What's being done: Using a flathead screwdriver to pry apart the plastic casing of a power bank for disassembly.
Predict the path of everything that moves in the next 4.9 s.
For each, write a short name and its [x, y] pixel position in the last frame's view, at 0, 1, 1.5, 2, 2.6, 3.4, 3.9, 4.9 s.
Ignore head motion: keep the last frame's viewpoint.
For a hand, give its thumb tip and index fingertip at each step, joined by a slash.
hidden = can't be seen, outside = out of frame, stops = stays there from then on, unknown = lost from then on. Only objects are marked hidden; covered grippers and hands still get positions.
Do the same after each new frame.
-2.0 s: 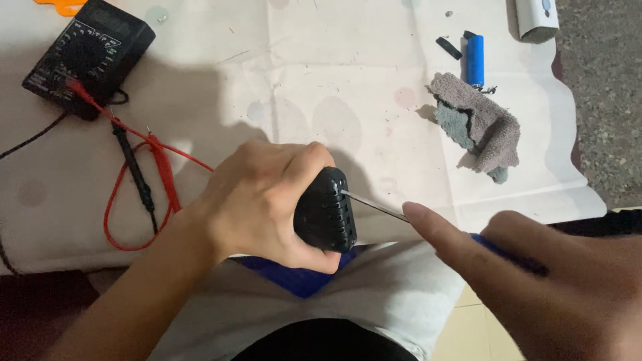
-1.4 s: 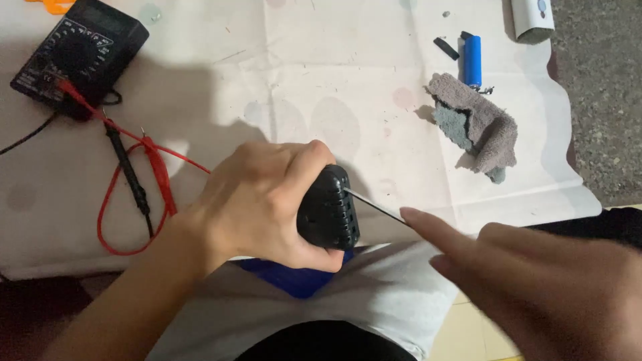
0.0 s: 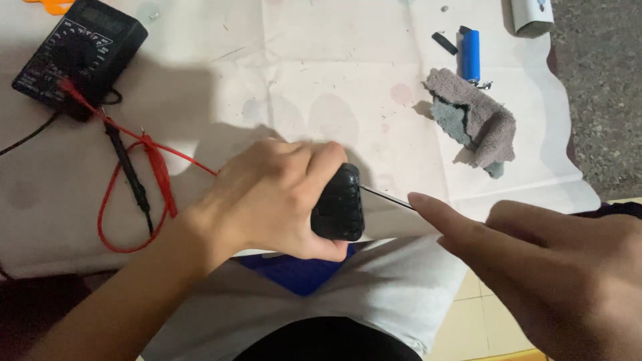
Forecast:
black power bank: [336, 205] [338, 214] [338, 205] [326, 197] [326, 208] [318, 186] [309, 179] [350, 200]
blue-handled flathead screwdriver: [456, 226] [457, 236] [454, 239] [405, 247] [448, 218] [408, 237] [368, 231] [480, 181]
left hand: [348, 238]/[336, 170] [348, 253]/[331, 185] [347, 245]/[326, 180] [340, 231]/[316, 167] [339, 244]/[324, 173] [332, 218]/[311, 151] [328, 209]/[300, 143] [401, 218]/[344, 164]
right hand: [469, 245]/[421, 195] [458, 247]/[417, 219] [446, 253]/[402, 219] [392, 270]/[383, 210] [448, 231]/[406, 203] [397, 247]/[374, 193] [358, 252]/[353, 192] [500, 223]/[478, 168]

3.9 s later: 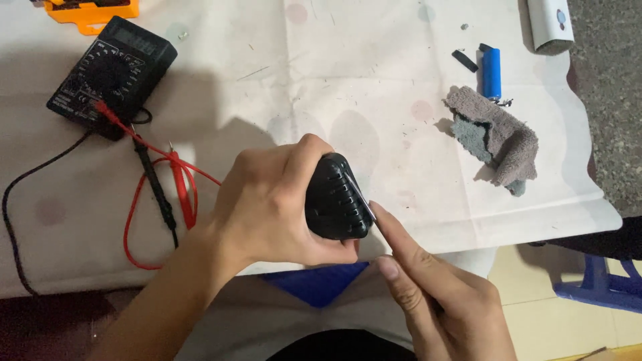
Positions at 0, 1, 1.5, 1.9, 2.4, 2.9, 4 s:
black power bank: [337, 199] [386, 225] [416, 223] [402, 224] [397, 232] [358, 212] [313, 196]
blue-handled flathead screwdriver: [396, 251] [510, 204] [549, 189] [525, 248] [505, 252] [456, 231] [436, 223]
left hand: [354, 227]/[330, 164] [436, 243]/[381, 190] [462, 238]/[412, 188] [438, 254]/[405, 190] [412, 273]/[401, 199] [371, 256]/[361, 181] [388, 208]/[351, 161]
right hand: [386, 271]/[381, 212] [531, 247]/[506, 190] [579, 239]/[579, 180] [556, 282]/[526, 226] [529, 274]/[506, 230] [465, 249]/[454, 220] [443, 233]/[423, 216]

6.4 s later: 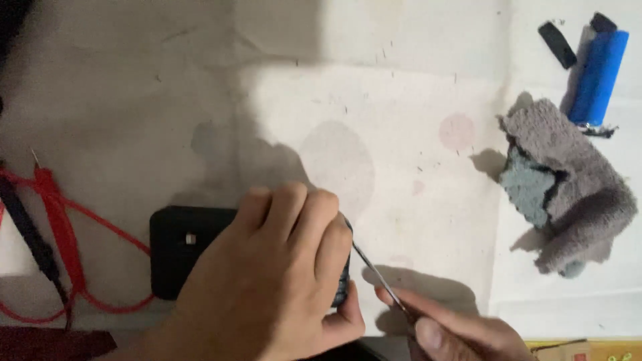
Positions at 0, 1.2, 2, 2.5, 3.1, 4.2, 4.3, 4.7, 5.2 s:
black power bank: [236, 254] [246, 270] [255, 250] [243, 259] [222, 279] [220, 301] [216, 305] [192, 326] outside
blue-handled flathead screwdriver: [406, 313] [421, 327] [404, 315] [391, 294] [379, 307] [366, 279] [366, 284] [350, 307] [308, 310]
left hand: [348, 287]/[324, 246] [342, 269]/[304, 213] [326, 198]/[292, 254] [321, 196]/[286, 246] [303, 210]/[276, 251] outside/[61, 340] outside/[55, 345] outside unknown
right hand: [414, 325]/[384, 293] [427, 349]/[400, 282] [399, 332]/[381, 288] [395, 314]/[384, 266] [368, 322]/[366, 266] [277, 305]/[341, 234] [275, 314]/[342, 237] [252, 354]/[346, 250] outside/[312, 253]

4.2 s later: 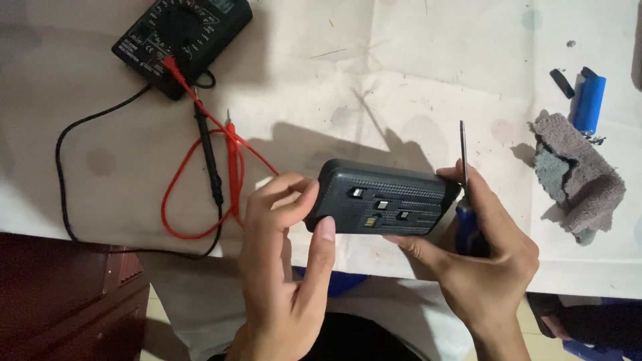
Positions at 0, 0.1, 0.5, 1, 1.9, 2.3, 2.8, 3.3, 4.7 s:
black power bank: [381, 199] [380, 199] [371, 206] [375, 200] [373, 206] [370, 197] [364, 190] [364, 187] [350, 188]
blue-handled flathead screwdriver: [465, 199] [467, 199] [458, 213] [428, 216] [424, 309] [418, 320] [397, 337] [401, 318] [400, 311]
left hand: [322, 224]/[315, 193] [324, 225]/[314, 193] [337, 239]/[311, 188] [432, 216]/[415, 134] [391, 115]/[386, 138] [391, 121]/[380, 134] [399, 135]/[361, 117] [378, 132]/[354, 120] [344, 128]/[339, 115]
right hand: [390, 229]/[448, 170] [390, 233]/[451, 170] [378, 256]/[454, 178] [369, 270]/[429, 183] [419, 318]/[406, 287] [413, 331]/[397, 295] [394, 333]/[383, 297] [386, 326]/[384, 292] [389, 320]/[390, 283]

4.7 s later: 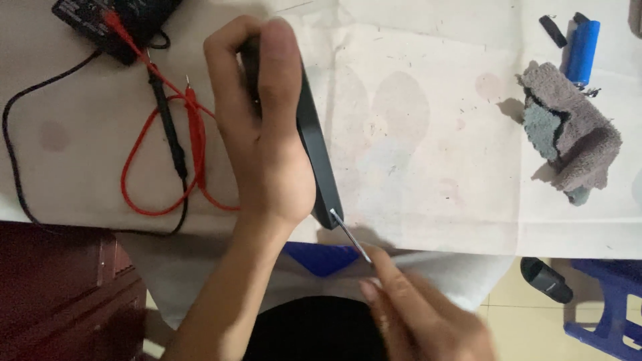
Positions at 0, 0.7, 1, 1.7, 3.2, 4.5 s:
black power bank: [304, 130] [362, 132] [357, 130] [355, 126] [341, 125] [316, 137]
blue-handled flathead screwdriver: [379, 276] [418, 258] [414, 251] [414, 245] [408, 229] [375, 223]
left hand: [282, 48]/[287, 45] [410, 50]/[371, 64] [399, 37]/[362, 72] [401, 38]/[366, 74] [381, 62]/[356, 34] [281, 221]/[286, 145]
right hand: [368, 286]/[368, 248] [419, 285]/[401, 240] [412, 269]/[391, 227] [419, 266]/[395, 222] [408, 246]/[368, 200] [364, 246]/[318, 198]

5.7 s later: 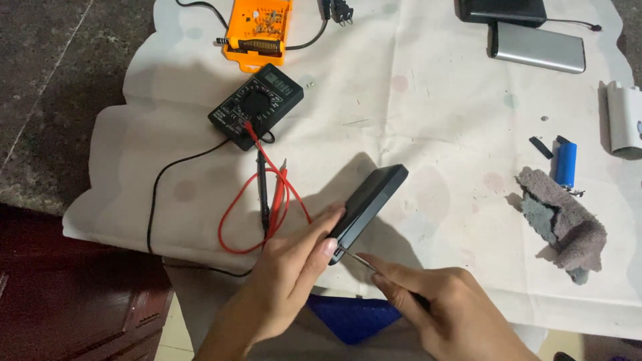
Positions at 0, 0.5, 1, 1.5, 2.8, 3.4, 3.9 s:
black power bank: [365, 211] [363, 210] [358, 214] [352, 212] [342, 206] [341, 209] [351, 206]
blue-handled flathead screwdriver: [391, 277] [394, 286] [391, 276] [379, 268] [357, 254] [354, 253] [395, 263]
black multimeter probe: [263, 189] [263, 189] [263, 189] [263, 189] [242, 262] [272, 258] hidden
left hand: [329, 246]/[342, 212] [326, 242]/[341, 210] [311, 228]/[345, 213] [324, 260]/[331, 205] [211, 277]/[237, 249] [291, 263]/[268, 235] [320, 251]/[307, 238]
right hand: [382, 289]/[359, 260] [378, 294]/[362, 255] [380, 292]/[363, 266] [368, 280]/[345, 202] [367, 264]/[330, 225] [362, 268]/[330, 223] [400, 276]/[372, 243]

